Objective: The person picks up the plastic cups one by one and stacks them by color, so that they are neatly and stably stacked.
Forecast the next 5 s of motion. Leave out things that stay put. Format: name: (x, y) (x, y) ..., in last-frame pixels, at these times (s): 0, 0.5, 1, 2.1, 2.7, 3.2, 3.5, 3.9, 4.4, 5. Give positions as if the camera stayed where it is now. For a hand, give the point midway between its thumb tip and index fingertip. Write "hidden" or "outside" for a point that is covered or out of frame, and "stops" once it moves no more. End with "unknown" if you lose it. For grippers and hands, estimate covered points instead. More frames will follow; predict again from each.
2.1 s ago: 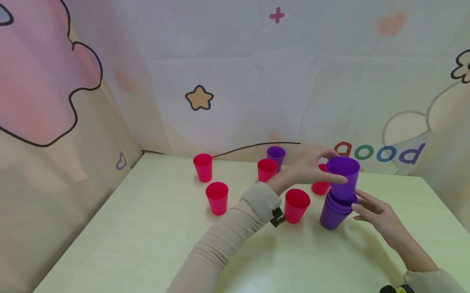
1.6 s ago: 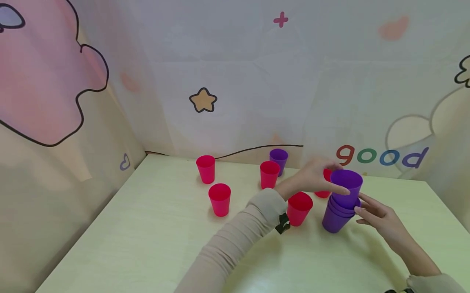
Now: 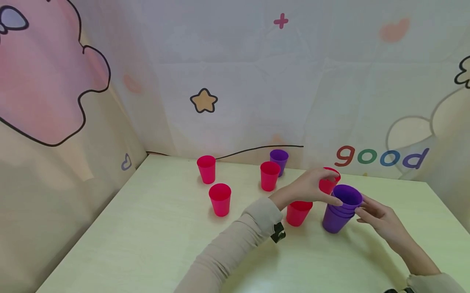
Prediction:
purple plastic cup: (279, 160) (279, 160) (279, 160) (279, 160) (279, 160) (280, 159) (281, 159) (284, 158) (289, 155) (293, 152)
left hand: (335, 187) (315, 176) (295, 159) (282, 150) (280, 153) (280, 156) (280, 156) (283, 153) (289, 150) (292, 145)

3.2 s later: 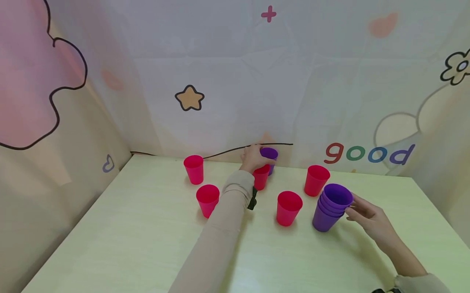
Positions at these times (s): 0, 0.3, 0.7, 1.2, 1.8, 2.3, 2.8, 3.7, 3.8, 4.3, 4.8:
purple plastic cup: (269, 159) (270, 159) (273, 157) (278, 155) (282, 151) (290, 149) (296, 154) (320, 162) (322, 163) (336, 171) (340, 180)
left hand: (269, 154) (270, 154) (273, 151) (278, 148) (281, 144) (289, 142) (295, 147) (315, 153) (318, 154) (331, 162) (336, 170)

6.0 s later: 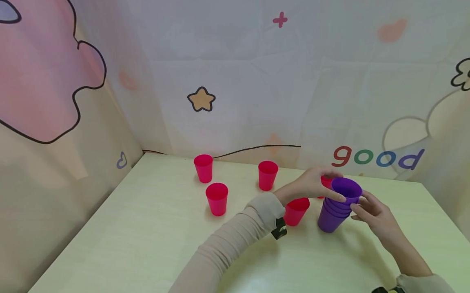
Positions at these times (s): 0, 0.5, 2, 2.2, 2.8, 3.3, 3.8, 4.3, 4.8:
left hand: (338, 184) (338, 188) (272, 187) (258, 188) (227, 187) (219, 188) stops
right hand: (345, 194) (345, 193) (347, 193) (348, 193) (367, 186) (364, 190) (310, 199) (293, 198) (296, 194)

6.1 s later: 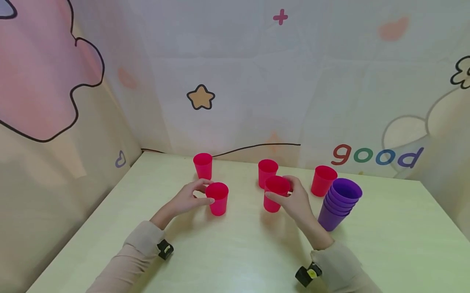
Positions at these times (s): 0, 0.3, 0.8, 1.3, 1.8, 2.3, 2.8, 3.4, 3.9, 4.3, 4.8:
red plastic cup: (276, 194) (267, 189) (251, 182) (238, 171) (228, 170) (223, 173) (220, 178) (219, 184) (218, 187) stops
right hand: (276, 182) (268, 178) (252, 172) (238, 162) (230, 161) (225, 164) (222, 170) (222, 177) (221, 181) (220, 184) (220, 186)

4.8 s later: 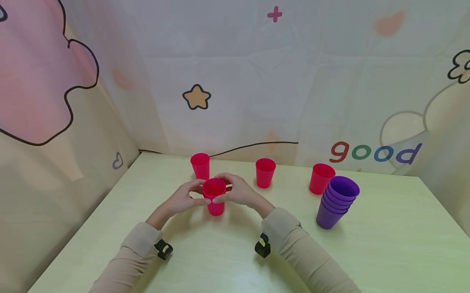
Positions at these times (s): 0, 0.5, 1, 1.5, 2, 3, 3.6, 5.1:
right hand: (217, 186) (221, 184) (235, 181) (250, 179) (260, 173) (267, 162) stops

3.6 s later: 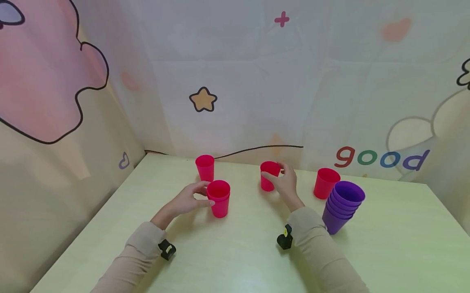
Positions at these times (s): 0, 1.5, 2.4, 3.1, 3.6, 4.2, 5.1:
red plastic cup: (269, 176) (268, 178) (259, 174) (251, 173) (243, 171) (231, 171) (219, 181)
right hand: (271, 166) (269, 167) (261, 164) (253, 163) (245, 161) (234, 162) (222, 174)

